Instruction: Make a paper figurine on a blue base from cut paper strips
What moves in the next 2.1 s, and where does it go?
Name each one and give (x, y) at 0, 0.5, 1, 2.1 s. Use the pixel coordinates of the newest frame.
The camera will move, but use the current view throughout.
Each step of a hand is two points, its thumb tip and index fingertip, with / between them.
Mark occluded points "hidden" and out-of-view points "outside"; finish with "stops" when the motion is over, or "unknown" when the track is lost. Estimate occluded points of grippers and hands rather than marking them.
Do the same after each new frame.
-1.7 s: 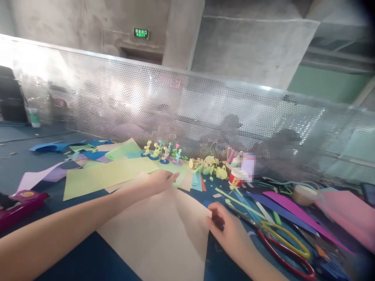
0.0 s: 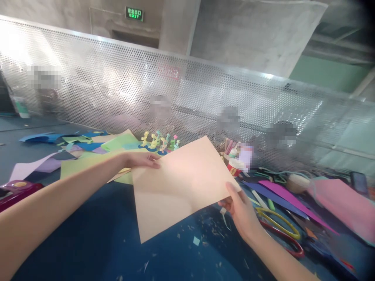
large beige paper sheet: (180, 186) (165, 181) (162, 157) (184, 180)
left hand: (161, 168)/(167, 168) (151, 163)/(153, 165) (146, 150)/(152, 149) (158, 170)/(172, 157)
right hand: (227, 185)/(224, 178) (216, 190)/(215, 188) (209, 200)/(207, 200) (217, 196)/(213, 186)

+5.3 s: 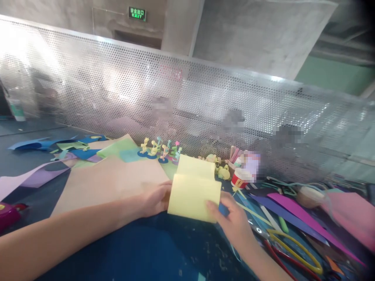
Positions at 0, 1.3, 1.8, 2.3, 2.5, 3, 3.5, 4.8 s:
pale yellow paper sheet: (195, 191) (206, 205) (206, 205) (208, 203) (212, 200) (214, 201) (201, 175) (200, 176)
left hand: (181, 193)/(189, 185) (191, 214)/(200, 193) (192, 214)/(200, 192) (195, 213)/(201, 195) (198, 222)/(203, 207) (196, 216)/(203, 214) (193, 195)/(199, 190) (194, 202)/(196, 193)
right hand: (209, 204)/(207, 203) (224, 187)/(220, 185) (224, 188)/(220, 184) (226, 187)/(222, 183) (229, 185)/(225, 181) (231, 184)/(228, 179) (208, 201)/(198, 194) (242, 179)/(221, 175)

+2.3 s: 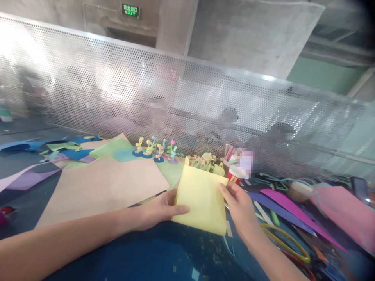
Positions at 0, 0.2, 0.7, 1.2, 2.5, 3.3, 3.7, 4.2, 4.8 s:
pale yellow paper sheet: (201, 199) (204, 197) (206, 197) (193, 172) (192, 173) (198, 181) (196, 183) (190, 177) (190, 174)
left hand: (189, 211)/(195, 193) (191, 219)/(197, 204) (190, 213)/(198, 211) (186, 193)/(193, 188) (188, 199)/(190, 191) (191, 204)/(195, 196) (194, 212)/(196, 201) (190, 203)/(192, 197) (190, 200)/(193, 196)
right hand: (219, 184)/(216, 180) (222, 182)/(219, 178) (225, 181)/(222, 176) (201, 197)/(192, 191) (234, 176)/(215, 172) (212, 189)/(204, 193) (209, 192)/(203, 198) (197, 205)/(192, 194) (198, 199)/(196, 206)

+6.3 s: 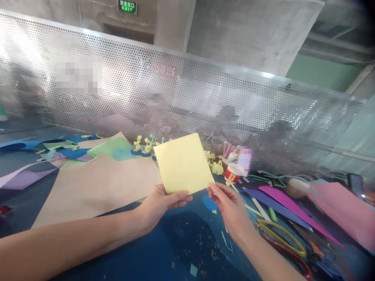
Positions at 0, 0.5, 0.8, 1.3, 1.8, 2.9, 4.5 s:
pale yellow paper sheet: (183, 165) (187, 173) (187, 177) (196, 171) (215, 165) (198, 186) (192, 221)
left hand: (189, 192)/(191, 187) (190, 200)/(192, 195) (190, 206)/(190, 201) (189, 198)/(190, 197) (179, 184)/(179, 186) (177, 184)/(180, 186) (179, 170)/(191, 166)
right hand: (211, 184)/(209, 185) (193, 199)/(192, 203) (192, 200)/(194, 210) (198, 196)/(199, 204) (216, 182)/(213, 183) (221, 181)/(218, 183) (217, 188)/(212, 180)

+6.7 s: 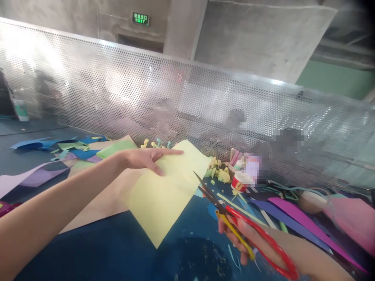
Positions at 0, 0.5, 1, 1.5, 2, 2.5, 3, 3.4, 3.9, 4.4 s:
pale yellow paper sheet: (167, 190) (168, 199) (167, 198) (167, 199) (164, 198) (164, 199) (168, 214) (167, 215) (166, 214) (166, 208)
red and yellow scissors: (231, 219) (227, 225) (227, 224) (227, 223) (224, 221) (226, 221) (223, 229) (222, 228) stops
left hand: (165, 175)/(184, 154) (164, 183)/(187, 158) (164, 181)/(187, 158) (165, 181)/(187, 157) (162, 179)/(185, 156) (161, 181)/(184, 159) (164, 194)/(193, 168) (164, 195)/(194, 167) (164, 193)/(193, 165) (163, 193)/(192, 162)
right hand: (235, 223)/(229, 233) (225, 233)/(216, 243) unknown

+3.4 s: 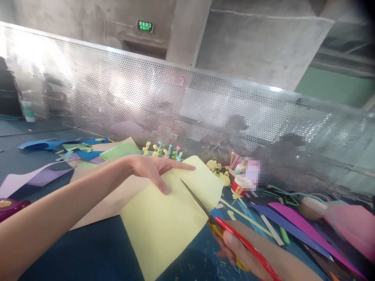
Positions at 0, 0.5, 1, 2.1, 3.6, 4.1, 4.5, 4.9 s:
pale yellow paper sheet: (170, 215) (168, 215) (168, 209) (167, 227) (166, 234) (158, 220) (165, 227) (177, 261)
red and yellow scissors: (222, 227) (220, 226) (221, 225) (219, 228) (216, 227) (264, 229) (280, 238) (300, 247)
smaller pale yellow paper piece: hidden hidden hidden hidden (198, 185) (192, 184) (207, 195) (226, 231)
left hand: (167, 196)/(195, 170) (167, 193)/(194, 168) (166, 194)/(194, 165) (170, 206)/(199, 174) (169, 209)/(196, 174) (168, 195)/(191, 173) (175, 208)/(200, 182) (190, 241)/(209, 203)

